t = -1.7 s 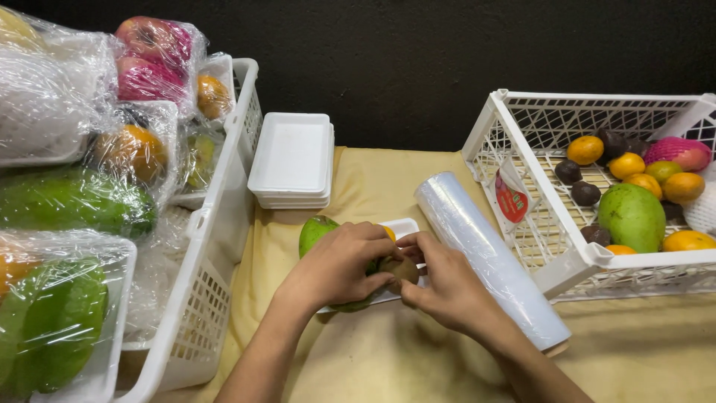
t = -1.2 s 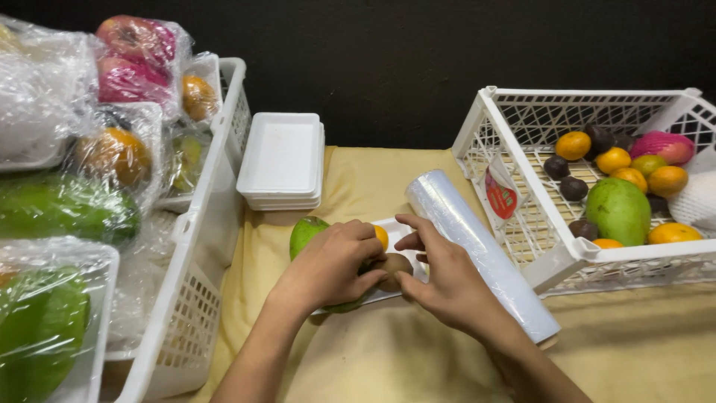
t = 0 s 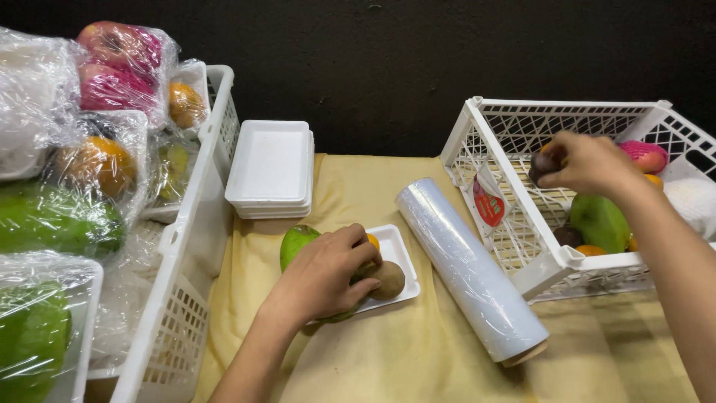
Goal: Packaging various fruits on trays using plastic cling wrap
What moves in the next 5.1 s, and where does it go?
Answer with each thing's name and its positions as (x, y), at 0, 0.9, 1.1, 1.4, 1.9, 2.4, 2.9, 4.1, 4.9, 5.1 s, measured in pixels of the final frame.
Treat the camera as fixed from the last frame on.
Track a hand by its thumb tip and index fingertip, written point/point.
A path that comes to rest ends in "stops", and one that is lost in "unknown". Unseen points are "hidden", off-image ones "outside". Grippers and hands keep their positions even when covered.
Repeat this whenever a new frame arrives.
roll of cling wrap: (471, 271) (471, 271) (471, 271) (471, 271) (471, 271) (471, 271) (471, 271) (456, 270) (419, 238) (418, 243)
white foam tray of fruit: (358, 272) (358, 272) (358, 272) (358, 272) (344, 277) (339, 279) (321, 275) stops
dark purple passion fruit: (545, 168) (394, 238) (392, 248) (387, 255) (369, 264) stops
large green mango: (312, 263) (312, 267) (313, 267) (313, 268) (318, 274) (309, 276) (286, 273) stops
left hand: (371, 282)/(369, 264) (373, 286)/(377, 240) (370, 286)/(374, 242) (369, 284)/(374, 247) (326, 270)/(282, 227) (292, 280)/(269, 245) (264, 275)/(248, 247) (391, 261)/(370, 218) (364, 167)/(360, 180) (356, 165)/(361, 180)
right hand: (544, 185)/(550, 158) (396, 258)/(392, 223) (407, 257)/(394, 240) (402, 256)/(391, 243) (401, 277)/(398, 242) (402, 281)/(402, 239) (387, 294)/(380, 254) (431, 250)/(447, 219) (414, 236)/(416, 189) (407, 241)/(415, 189)

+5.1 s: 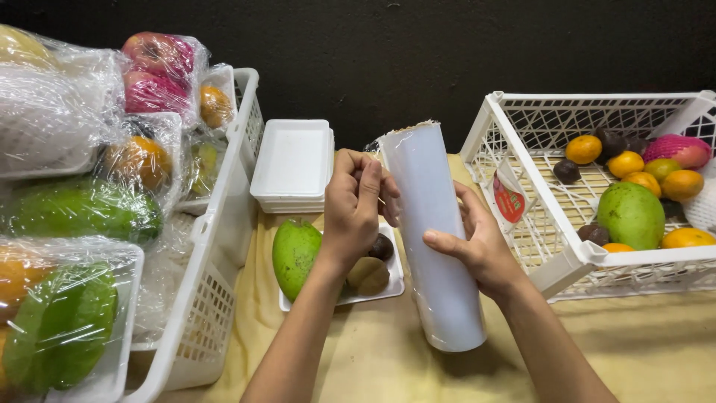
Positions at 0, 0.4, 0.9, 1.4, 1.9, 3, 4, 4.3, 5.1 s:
roll of cling wrap: (433, 236) (438, 245) (457, 237) (464, 237) (478, 228) (465, 245) (429, 274) (421, 277) (341, 259)
left hand: (374, 161)/(379, 175) (370, 168)/(383, 180) (432, 216)/(420, 227) (449, 260)/(433, 251) (450, 262)/(439, 260) (416, 203)/(411, 214) (282, 247)/(302, 248) (289, 271)/(290, 245) (255, 289)/(262, 263)
right hand: (424, 235)/(433, 185) (428, 231)/(429, 211) (464, 204)/(449, 207) (470, 200)/(455, 203) (487, 191)/(471, 195) (464, 211)/(453, 202) (425, 247)/(412, 232) (424, 263)/(400, 228) (306, 230)/(341, 188)

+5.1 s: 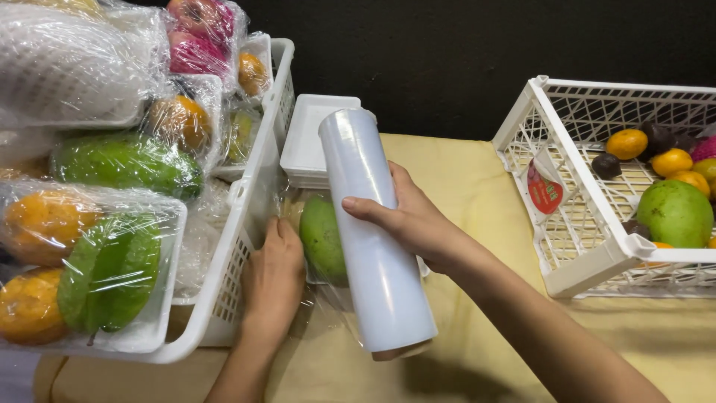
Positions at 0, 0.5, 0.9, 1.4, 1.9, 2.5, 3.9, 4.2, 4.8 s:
roll of cling wrap: (375, 233) (376, 223) (404, 216) (434, 220) (432, 207) (456, 208) (494, 234) (497, 233) (506, 237)
left hand: (281, 260)/(288, 236) (286, 259)/(292, 231) (288, 266)/(295, 233) (293, 272)/(297, 230) (290, 262)/(298, 228) (295, 268)/(299, 231) (296, 262)/(299, 230) (297, 280)/(299, 232) (296, 271)/(304, 227)
right hand: (344, 200)/(375, 164) (337, 191)/(375, 154) (359, 193)/(400, 135) (385, 198)/(424, 144) (394, 192)/(421, 143) (403, 193)/(437, 150) (462, 194)/(475, 160) (478, 194)/(483, 168) (481, 197)/(482, 176)

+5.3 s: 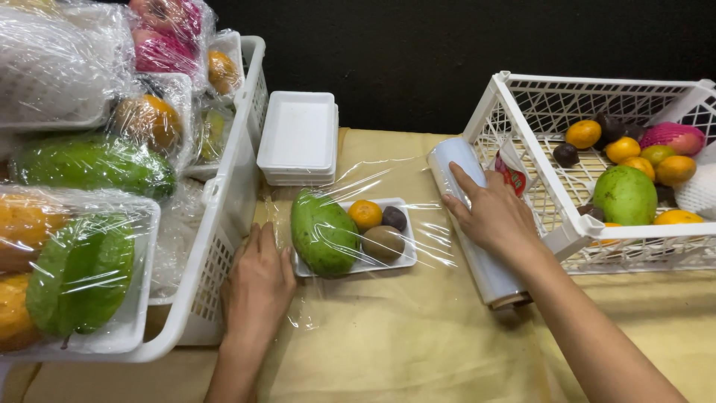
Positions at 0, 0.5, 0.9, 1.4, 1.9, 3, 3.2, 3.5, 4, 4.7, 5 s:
roll of cling wrap: (479, 223) (477, 219) (477, 219) (477, 219) (477, 219) (477, 219) (477, 219) (477, 219) (477, 219) (465, 241) (454, 244)
white foam tray of fruit: (355, 238) (355, 238) (354, 238) (354, 238) (352, 235) (368, 231) (372, 231) (372, 227) (370, 228) (398, 197) (402, 189)
dark purple passion fruit: (394, 219) (394, 219) (394, 219) (391, 219) (393, 216) (407, 207) (410, 205) (414, 202) (406, 201) (436, 165) (440, 154)
brown kiwi: (383, 243) (383, 243) (383, 243) (381, 247) (385, 244) (396, 238) (400, 239) (404, 238) (401, 236) (423, 203) (427, 196)
large green mango: (324, 233) (324, 233) (324, 232) (322, 233) (323, 227) (333, 234) (338, 238) (339, 231) (333, 238) (349, 206) (350, 201)
small orange tangerine: (365, 215) (365, 215) (365, 215) (363, 216) (364, 211) (375, 206) (378, 206) (383, 203) (372, 202) (396, 166) (399, 158)
left hand: (283, 253)/(271, 227) (337, 223)/(292, 199) (337, 231)/(281, 210) (330, 238)/(284, 211) (296, 235)/(280, 208) (316, 237)/(307, 215) (320, 239)/(309, 217) (318, 229)/(308, 214) (326, 220)/(326, 208) (327, 179)/(348, 168) (323, 173)/(347, 162)
right hand: (447, 195)/(454, 165) (411, 207)/(420, 174) (400, 219)/(411, 195) (402, 223)/(409, 197) (412, 222)/(408, 197) (418, 227)/(425, 189) (420, 225)/(429, 186) (428, 224)/(434, 183) (434, 226)/(434, 179) (456, 204)/(444, 191) (443, 223)/(444, 205)

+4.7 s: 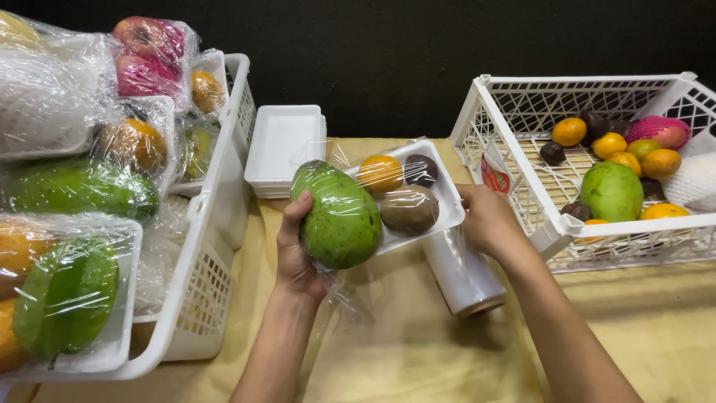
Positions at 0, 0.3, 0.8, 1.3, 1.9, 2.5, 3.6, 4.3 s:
roll of cling wrap: (453, 244) (443, 247) (425, 256) (420, 256) (399, 266) (378, 282) (354, 276) (356, 276)
white foam tray of fruit: (383, 205) (386, 196) (395, 210) (368, 194) (399, 206) (418, 187) (423, 217) (406, 228)
dark purple passion fruit: (420, 171) (422, 161) (431, 173) (410, 150) (435, 167) (459, 144) (471, 179) (456, 190)
brown kiwi: (408, 209) (411, 202) (422, 211) (399, 198) (428, 207) (449, 192) (466, 224) (454, 236)
large green mango: (337, 215) (337, 211) (350, 219) (316, 219) (351, 223) (364, 210) (390, 226) (370, 231)
small orange tangerine: (380, 175) (382, 166) (391, 179) (362, 161) (393, 174) (410, 154) (431, 186) (416, 192)
left hand: (311, 191)/(334, 179) (307, 185)/(331, 172) (326, 194)/(348, 182) (273, 193)/(303, 172) (317, 196)/(345, 184) (325, 181)/(355, 166) (354, 201)/(380, 196) (336, 252)/(315, 212)
right hand: (443, 208)/(432, 196) (433, 227)/(433, 209) (417, 228)/(415, 214) (412, 229)/(407, 218) (401, 231)/(392, 223) (379, 211)/(368, 200) (461, 185)/(458, 152) (457, 193)/(448, 165)

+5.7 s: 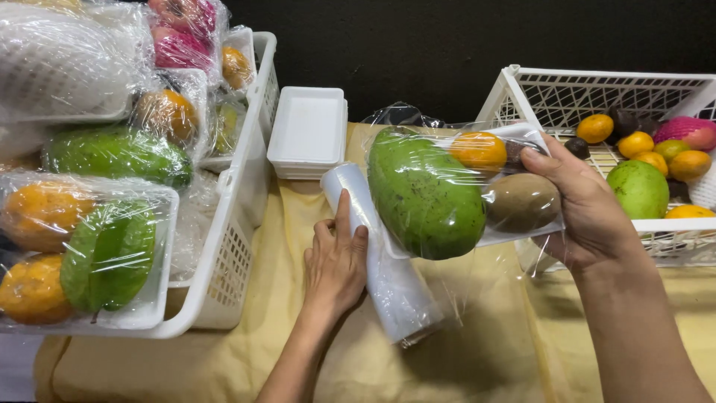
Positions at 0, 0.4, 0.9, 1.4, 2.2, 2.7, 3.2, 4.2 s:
roll of cling wrap: (378, 253) (381, 254) (374, 258) (355, 249) (333, 208) (348, 167) (371, 163) (408, 173)
white foam tray of fruit: (470, 190) (524, 180) (531, 188) (545, 193) (503, 211) (399, 232) (406, 205) (367, 226)
dark purple passion fruit: (520, 152) (577, 145) (580, 151) (595, 157) (550, 177) (437, 204) hidden hidden
brown kiwi: (521, 203) (577, 193) (581, 198) (592, 206) (528, 233) (420, 247) hidden hidden
large green mango: (426, 193) (481, 182) (484, 198) (498, 209) (455, 228) (391, 251) (374, 249) (342, 243)
small orange tangerine: (478, 153) (532, 145) (533, 154) (543, 164) (498, 188) (401, 208) (390, 207) (364, 204)
left hand: (364, 229)/(343, 191) (365, 225)/(349, 186) (373, 230)/(330, 194) (358, 226)/(345, 220) (312, 170)/(338, 177) (323, 116)/(355, 137) (359, 115)/(372, 143) (353, 169)/(342, 149)
right hand: (526, 155)/(511, 134) (582, 147)/(570, 129) (580, 149)/(571, 128) (590, 158)/(583, 129) (533, 191)/(538, 151) (422, 212)/(435, 179) (376, 206)/(386, 176) (398, 147)/(398, 152)

